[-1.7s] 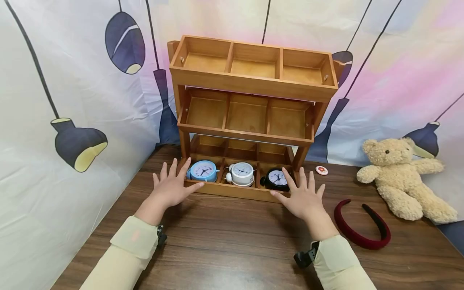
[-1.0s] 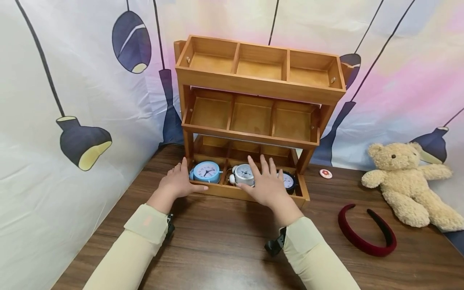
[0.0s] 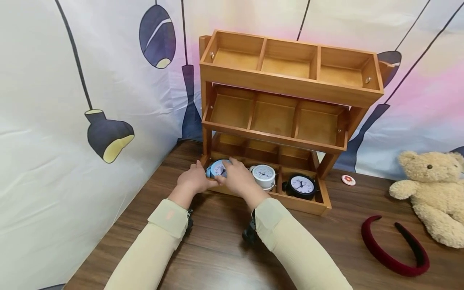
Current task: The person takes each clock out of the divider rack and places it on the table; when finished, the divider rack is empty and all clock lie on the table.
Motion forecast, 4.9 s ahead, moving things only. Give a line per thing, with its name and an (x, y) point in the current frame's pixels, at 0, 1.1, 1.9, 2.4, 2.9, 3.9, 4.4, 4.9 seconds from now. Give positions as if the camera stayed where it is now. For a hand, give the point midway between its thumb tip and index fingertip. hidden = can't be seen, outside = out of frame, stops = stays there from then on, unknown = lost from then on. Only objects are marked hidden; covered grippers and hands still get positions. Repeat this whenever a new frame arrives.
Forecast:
blue alarm clock: (219, 169) (219, 169) (221, 166) (224, 162) (229, 167) (227, 208) (214, 212) (211, 212)
right hand: (213, 169) (215, 167) (216, 163) (218, 156) (223, 159) (218, 203) (205, 206) (202, 206)

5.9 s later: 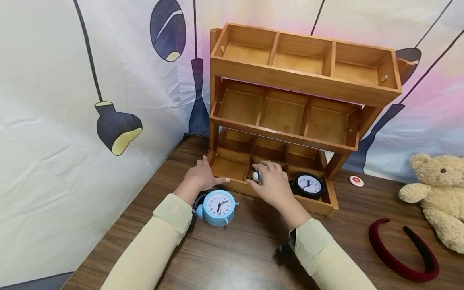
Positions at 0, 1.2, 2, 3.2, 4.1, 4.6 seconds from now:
white alarm clock: (267, 175) (267, 173) (268, 171) (270, 192) (273, 219) (274, 224)
right hand: (244, 173) (259, 169) (259, 165) (260, 187) (263, 213) (264, 219)

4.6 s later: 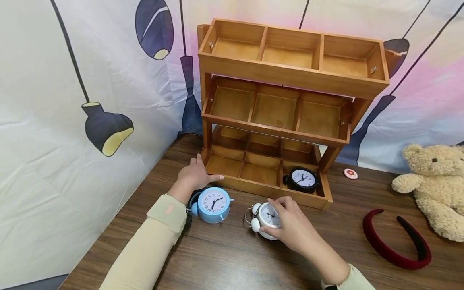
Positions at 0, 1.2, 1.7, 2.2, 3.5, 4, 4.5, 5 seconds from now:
black alarm clock: (302, 180) (302, 180) (301, 179) (300, 179) (300, 178) (301, 176) (304, 173) (309, 172)
right hand: (259, 214) (268, 193) (288, 175) (290, 173) (291, 175) (293, 172) (296, 168) (302, 165)

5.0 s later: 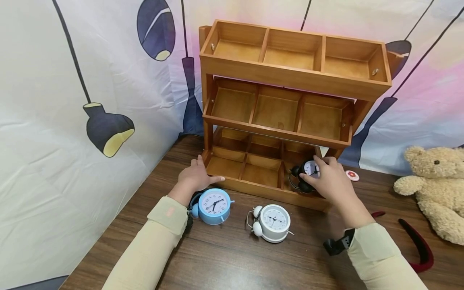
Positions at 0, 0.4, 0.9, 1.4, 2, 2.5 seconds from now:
black alarm clock: (310, 174) (315, 187) (328, 211) (341, 232) (346, 236) hidden
right hand: (303, 166) (305, 177) (312, 202) (326, 222) (334, 223) unknown

